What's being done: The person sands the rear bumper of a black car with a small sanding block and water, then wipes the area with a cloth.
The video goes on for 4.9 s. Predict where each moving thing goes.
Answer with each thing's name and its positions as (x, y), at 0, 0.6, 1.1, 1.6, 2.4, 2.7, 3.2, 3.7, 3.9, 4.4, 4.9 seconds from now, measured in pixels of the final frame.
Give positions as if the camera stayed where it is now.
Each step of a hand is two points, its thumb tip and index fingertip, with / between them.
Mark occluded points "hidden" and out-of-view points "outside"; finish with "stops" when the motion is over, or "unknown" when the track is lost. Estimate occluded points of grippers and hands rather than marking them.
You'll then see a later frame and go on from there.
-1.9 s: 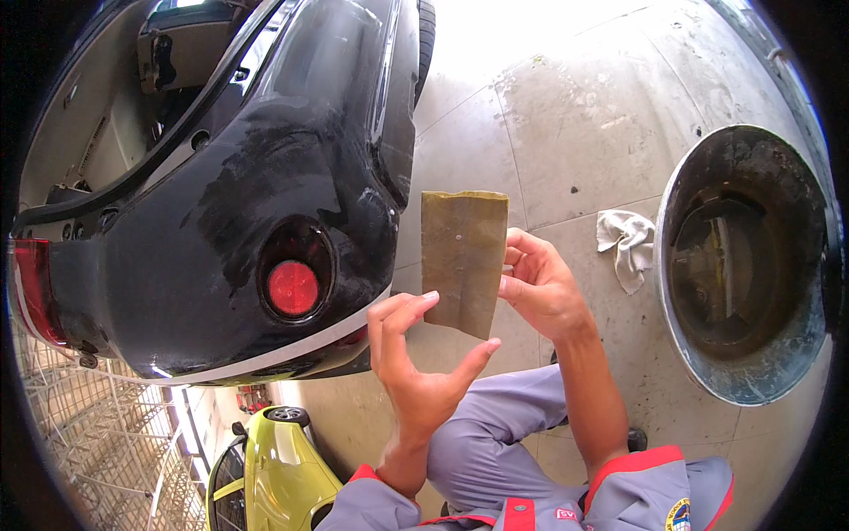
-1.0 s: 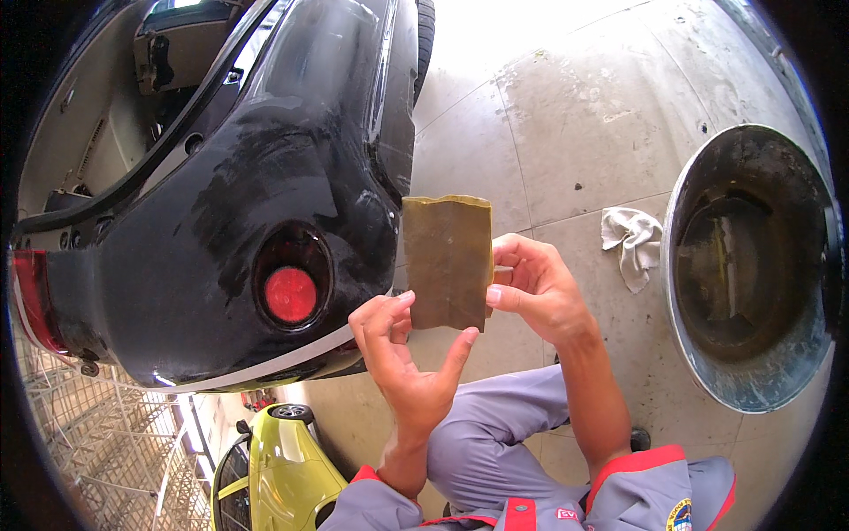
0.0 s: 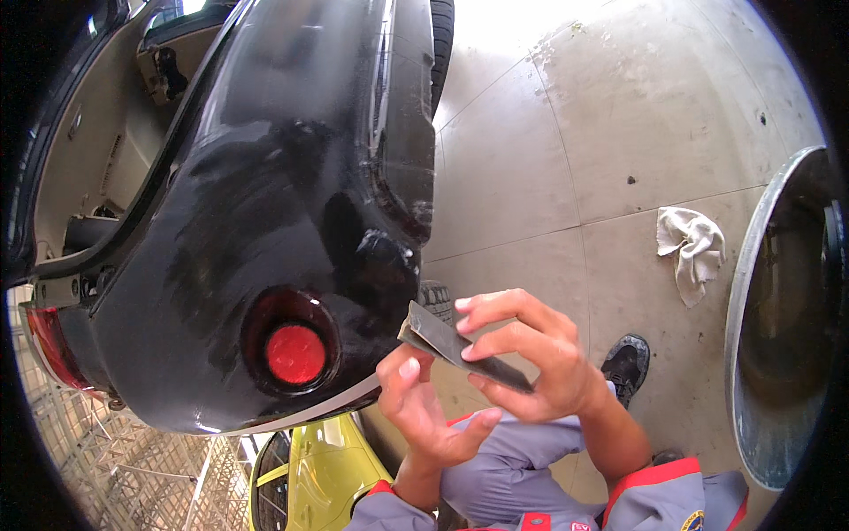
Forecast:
small sanding block wrapped in sandpaper: (458, 348) (403, 297) (396, 296) (354, 254) (345, 236) (335, 233) (330, 116) (329, 212) (342, 208) (322, 216) (394, 278)
left hand: (505, 410)/(401, 361) (473, 439)/(383, 423) (429, 452)/(366, 447) (414, 450)/(359, 443) (420, 459)/(364, 455) (417, 464)/(366, 445) (343, 497)/(306, 454) (334, 511)/(298, 466) (341, 498)/(313, 454) (330, 497)/(297, 456) (344, 499)/(306, 459)
right hand: (481, 366)/(470, 349) (440, 338)/(411, 309) (419, 325)/(390, 301) (406, 315)/(367, 272) (370, 308)/(349, 248) (356, 311)/(329, 247) (357, 220)/(332, 134) (364, 299)/(331, 222) (376, 302)/(342, 230) (380, 284)/(330, 238) (416, 327)/(385, 295)

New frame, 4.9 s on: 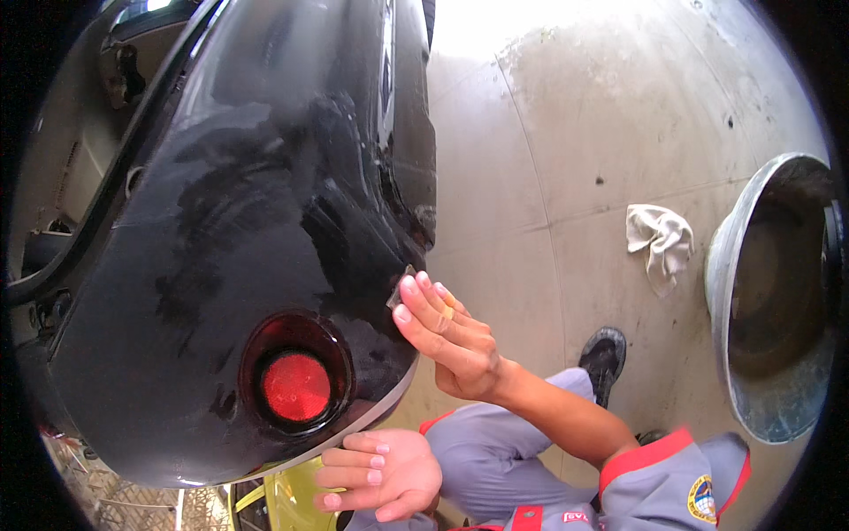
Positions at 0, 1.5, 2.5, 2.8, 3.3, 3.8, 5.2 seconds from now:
small sanding block wrapped in sandpaper: (402, 288) (556, 363) (510, 380) (501, 383) (504, 387) (543, 385) (582, 394)
white cloth: (661, 240) (660, 240) (217, 217) (284, 43) (342, 32) (426, 263) (636, 254)
left hand: (378, 527)/(328, 492) (550, 367)/(545, 361) (496, 384)/(491, 372) (495, 386)/(494, 376) (500, 393)/(496, 382) (537, 390)/(540, 371) (581, 393)/(582, 380)
right hand: (425, 338)/(397, 307) (643, 249)/(653, 225) (231, 321)/(176, 247) (312, 96)/(293, 56) (351, 82)/(339, 38) (437, 320)/(406, 296) (646, 270)/(642, 257)

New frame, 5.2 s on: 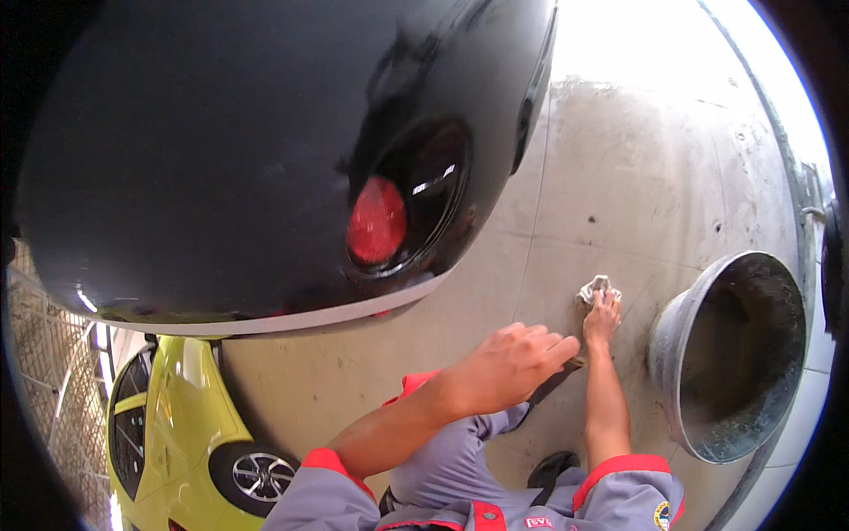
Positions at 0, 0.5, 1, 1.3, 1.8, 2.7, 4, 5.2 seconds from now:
small sanding block wrapped in sandpaper: (562, 370) (571, 340) (570, 326) (586, 312) (617, 284) (705, 162) (690, 108) hidden
white cloth: (598, 291) (594, 316) (594, 343) (599, 319) (794, 308) (785, 329) (792, 235) (654, 264)
metal water bucket: (732, 357) (732, 357) (732, 357) (732, 357) (743, 353) (757, 280) (773, 186) (777, 177)
left hand: (562, 368)/(566, 356) (574, 329)/(577, 314) (590, 300)/(592, 290) (601, 284)/(605, 274) (617, 273)/(623, 268) (722, 185)/(695, 155) (716, 121)/(682, 109) (607, 230)/(579, 196)
right hand: (603, 308)/(603, 295) (598, 320)/(598, 315) (596, 350)/(602, 341) (605, 320)/(611, 312) (805, 344)/(814, 322) (790, 352)/(808, 327) (796, 237)/(800, 235) (744, 189)/(742, 185)

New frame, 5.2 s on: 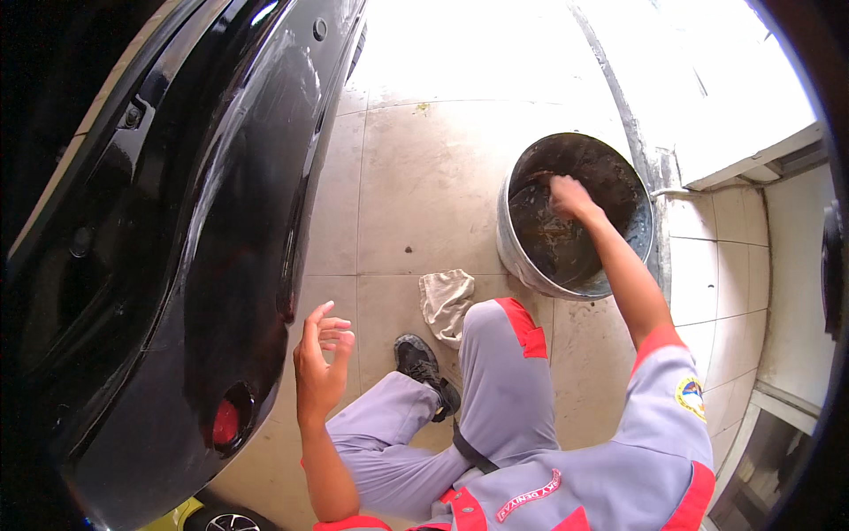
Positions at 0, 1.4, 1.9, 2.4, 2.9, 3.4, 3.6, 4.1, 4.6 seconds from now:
small sanding block wrapped in sandpaper: hidden (228, 216) (208, 306) (252, 146) (210, 260) (237, 224) (233, 146) (204, 342) (202, 248)
left hand: (351, 332)/(331, 304) (345, 321)/(327, 290) (353, 318)/(332, 287) (354, 320)/(340, 291) (350, 323)/(332, 293) (357, 317)/(340, 288) (353, 326)/(333, 295) (342, 327)/(322, 298) (357, 315)/(335, 287)
right hand: (556, 199)/(556, 194) (229, 319)/(207, 258) (216, 333)/(193, 283) (245, 237)/(243, 168) (221, 318)/(201, 255) (238, 313)/(216, 253) (234, 247)/(227, 168) (222, 363)/(195, 311) (216, 341)/(189, 283)

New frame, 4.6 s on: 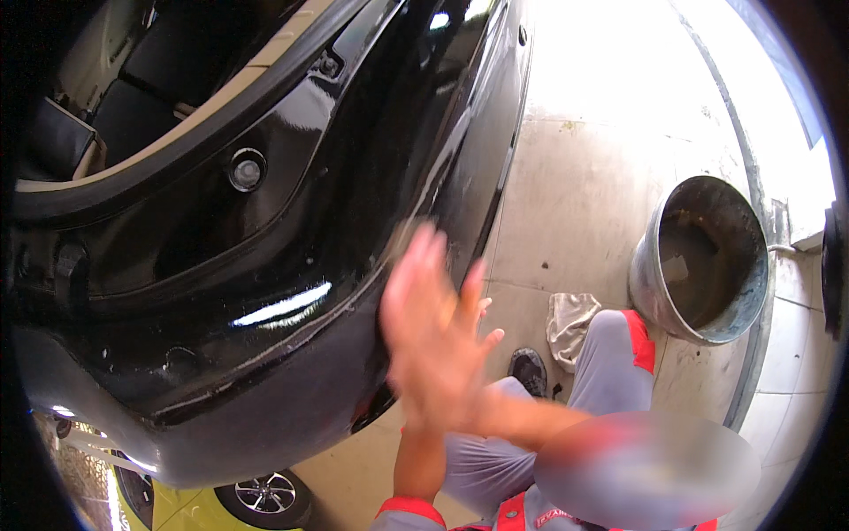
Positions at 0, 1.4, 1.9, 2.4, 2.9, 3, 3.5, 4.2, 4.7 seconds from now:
small sanding block wrapped in sandpaper: (407, 235) (370, 309) (429, 220) (462, 129) (387, 296) (457, 167) (415, 309) (456, 195) (444, 242)
left hand: (503, 326)/(485, 295) (474, 336)/(459, 310) (484, 329)/(471, 299) (484, 340)/(471, 313) (488, 330)/(476, 302) (484, 330)/(474, 304) (461, 322)/(452, 301) (470, 312)/(462, 293) (462, 314)/(452, 294)
right hand: (398, 336)/(389, 270) (382, 344)/(366, 283) (430, 288)/(445, 226) (423, 275)/(423, 190) (409, 339)/(401, 274) (429, 286)/(441, 205) (419, 335)/(443, 271) (456, 258)/(481, 192) (430, 302)/(459, 233)

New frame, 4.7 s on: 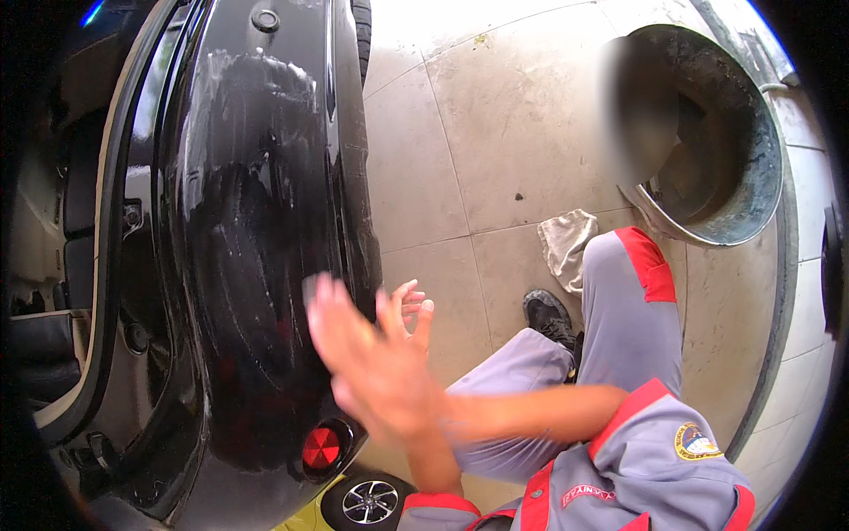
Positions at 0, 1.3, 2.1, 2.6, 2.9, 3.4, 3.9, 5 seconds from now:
small sanding block wrapped in sandpaper: (313, 288) (339, 355) (330, 75) (304, 224) (305, 246) (337, 79) (317, 297) (275, 82)
left hand: (429, 303)/(414, 284) (432, 309)/(415, 286) (445, 303)/(428, 282) (425, 305)/(416, 283) (427, 307)/(413, 289) (442, 304)/(427, 284) (432, 311)/(416, 286) (451, 302)/(436, 281)
right hand: (335, 349)/(315, 277) (350, 374)/(332, 321) (329, 176)/(333, 102) (323, 273)/(310, 190) (320, 272)/(309, 187) (329, 193)/(334, 117) (346, 318)/(324, 267) (293, 208)/(283, 110)

